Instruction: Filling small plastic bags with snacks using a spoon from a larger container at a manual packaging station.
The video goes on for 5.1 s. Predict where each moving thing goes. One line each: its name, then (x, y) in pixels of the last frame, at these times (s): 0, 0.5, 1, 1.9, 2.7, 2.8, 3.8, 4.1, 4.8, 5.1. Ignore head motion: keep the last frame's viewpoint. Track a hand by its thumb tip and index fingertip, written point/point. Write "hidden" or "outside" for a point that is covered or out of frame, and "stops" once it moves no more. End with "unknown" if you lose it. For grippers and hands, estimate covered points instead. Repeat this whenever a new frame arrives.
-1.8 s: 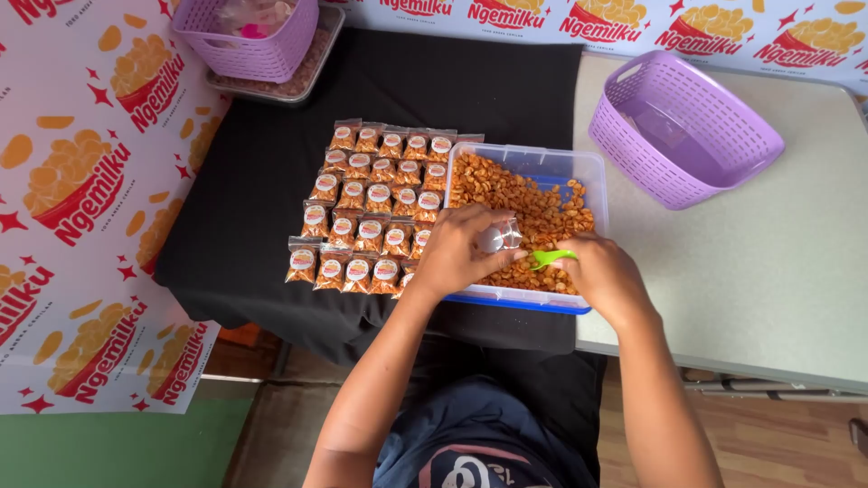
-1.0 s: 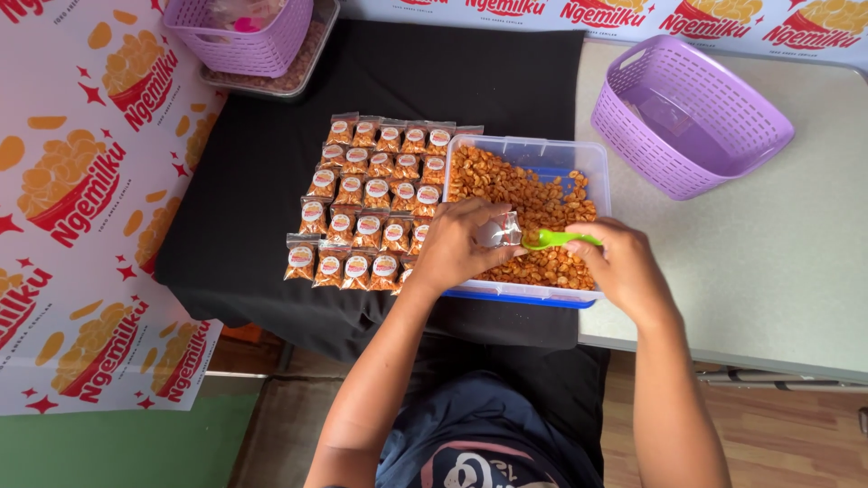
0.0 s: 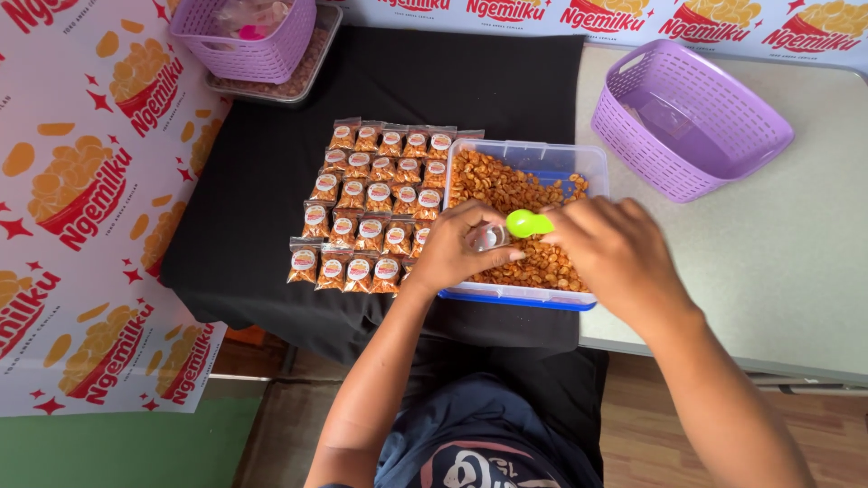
green plastic spoon: (537, 224) (566, 273) (554, 266) (536, 261) (548, 219) (540, 221) (521, 215) (555, 202) (551, 260) (554, 260)
small clear plastic bag: (488, 237) (485, 228) (498, 225) (497, 228) (495, 231) (494, 232) (492, 227) (487, 221) (496, 222) (496, 220)
left hand: (519, 258)/(507, 224) (518, 254)/(490, 219) (519, 241)/(502, 214) (520, 247)/(502, 211) (521, 257)/(510, 211) (522, 257)/(511, 210) (518, 251)/(508, 202) (514, 241)/(499, 193) stops
right hand: (554, 233)/(547, 220) (579, 278)/(575, 270) (563, 269)/(562, 265) (544, 264)/(535, 253) (561, 221)/(552, 207) (553, 224)/(544, 210) (534, 220)/(532, 215) (570, 215)/(564, 186) (558, 266)/(551, 260) (563, 272)/(566, 269)

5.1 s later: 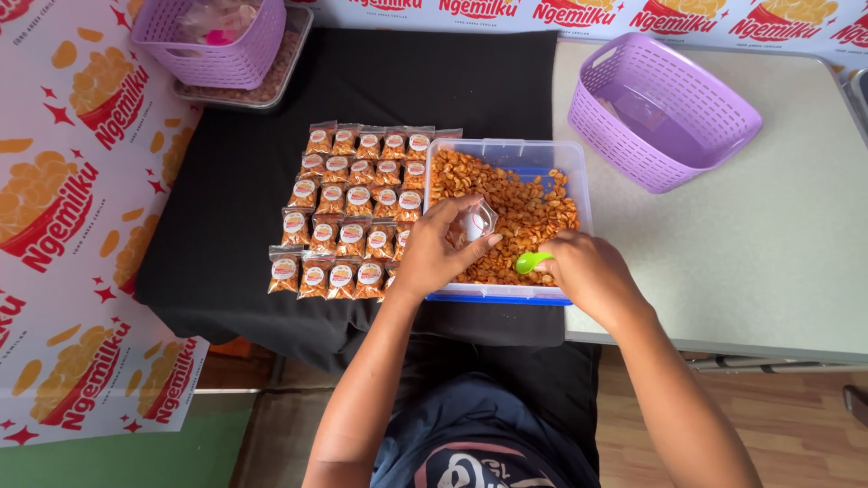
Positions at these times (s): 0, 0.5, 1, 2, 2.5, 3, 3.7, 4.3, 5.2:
green plastic spoon: (536, 259) (531, 255) (527, 257) (518, 217) (484, 212) (484, 196) (474, 211) (474, 216) (480, 223)
left hand: (496, 243)/(480, 200) (497, 244)/(481, 202) (498, 243)/(482, 201) (498, 250)/(485, 204) (498, 248)/(483, 203) (493, 243)/(477, 199) (493, 241)/(475, 199) (489, 245)/(474, 200) (478, 241)/(478, 202)
right hand: (545, 270)/(548, 267) (536, 259)/(530, 252) (533, 262)/(526, 252) (527, 217)/(519, 205) (488, 216)/(491, 213) (488, 206)/(506, 205) (486, 229)/(491, 217) (488, 223)/(485, 220) (507, 218)/(472, 203)

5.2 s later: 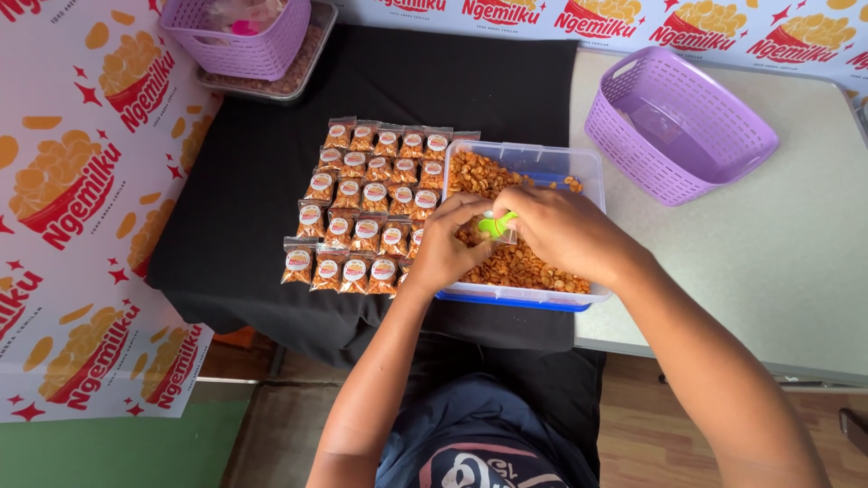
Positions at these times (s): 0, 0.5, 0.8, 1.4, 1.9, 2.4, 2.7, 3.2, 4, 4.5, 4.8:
green plastic spoon: (500, 224) (497, 227) (500, 226) (557, 247) (538, 260) (535, 258) (535, 258) (535, 255) (565, 214) (518, 216) (500, 213)
right hand: (528, 221)/(493, 204) (521, 224)/(489, 208) (523, 225)/(500, 212) (559, 257)/(559, 237) (543, 268)/(540, 255) (536, 266)/(534, 256) (538, 265)/(535, 255) (538, 265)/(534, 253) (575, 224)/(572, 204) (530, 230)/(529, 217) (516, 222)/(513, 216)

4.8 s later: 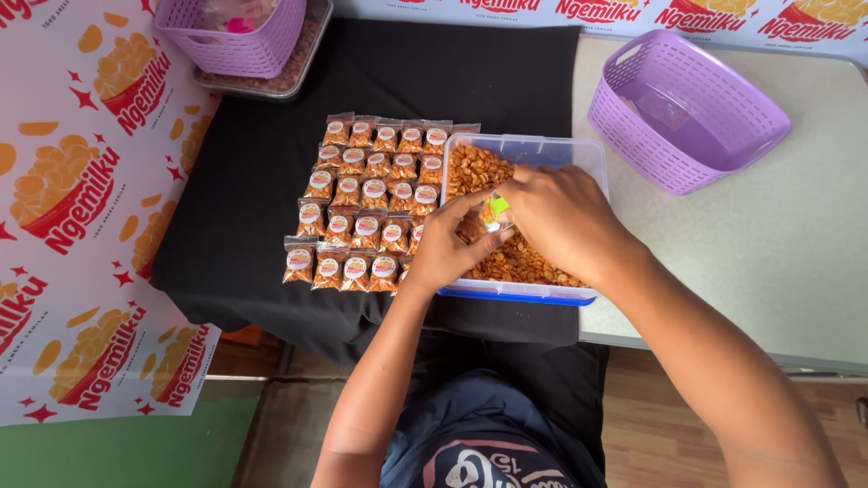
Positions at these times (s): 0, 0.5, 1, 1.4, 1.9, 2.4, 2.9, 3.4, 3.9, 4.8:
green plastic spoon: (499, 206) (506, 204) (500, 210) (493, 219) (574, 198) (579, 241) (561, 240) (552, 243) (547, 241) (536, 211)
right hand: (516, 215)/(512, 209) (525, 214)/(527, 208) (515, 214)/(513, 213) (508, 226)/(509, 221) (573, 209)/(580, 189) (587, 253)/(587, 243) (564, 250)/(566, 239) (557, 254)/(557, 242) (555, 253)/(555, 238) (548, 225)/(544, 203)

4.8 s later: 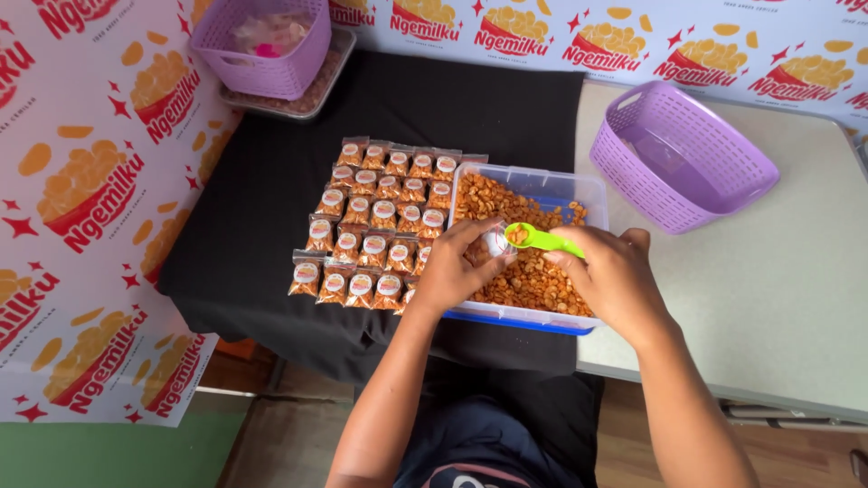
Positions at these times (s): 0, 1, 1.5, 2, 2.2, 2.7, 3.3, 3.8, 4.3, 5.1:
green plastic spoon: (541, 240) (508, 249) (503, 252) (503, 251) (507, 249) (535, 242) (556, 263) (538, 265) (533, 269) (548, 251)
left hand: (509, 263)/(502, 220) (510, 270)/(506, 226) (508, 270)/(509, 227) (510, 267)/(512, 234) (510, 266)/(512, 237) (515, 274)/(508, 223) (507, 264)/(502, 228) (509, 264)/(500, 223) (512, 263)/(499, 220) (514, 268)/(499, 235)
right hand: (553, 254)/(549, 234) (533, 261)/(521, 248) (541, 260)/(520, 251) (529, 261)/(519, 254) (525, 260)/(518, 247) (546, 256)/(546, 236) (568, 273)/(569, 266) (546, 273)/(545, 269) (540, 278)/(536, 269) (554, 269)/(556, 252)

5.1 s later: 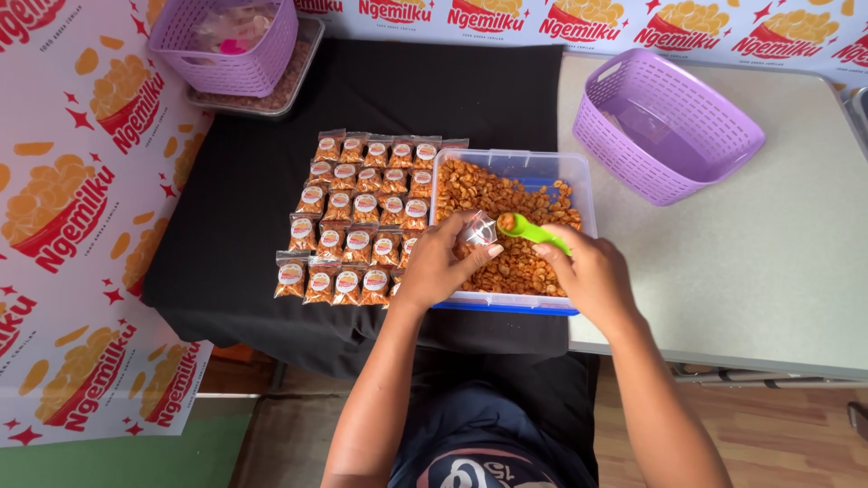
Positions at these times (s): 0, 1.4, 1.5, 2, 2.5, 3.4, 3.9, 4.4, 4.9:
green plastic spoon: (532, 232) (490, 237) (491, 235) (491, 248) (499, 241) (539, 259) (525, 257) (520, 258) (517, 257)
small clear plastic bag: (477, 232) (478, 248) (478, 247) (474, 251) (476, 255) (471, 247) stops
left hand: (498, 252)/(481, 219) (491, 268)/(493, 217) (491, 269)/(493, 218) (487, 264)/(497, 224) (492, 257)/(496, 229) (498, 267)/(483, 244) (493, 260)/(484, 240) (494, 262)/(481, 234) (496, 260)/(476, 230)
right hand: (539, 250)/(540, 232) (518, 246)/(504, 240) (518, 247)/(506, 241) (514, 253)/(504, 250) (522, 246)/(512, 240) (545, 270)/(543, 259) (526, 266)/(524, 254) (523, 268)/(516, 258) (522, 267)/(513, 256)

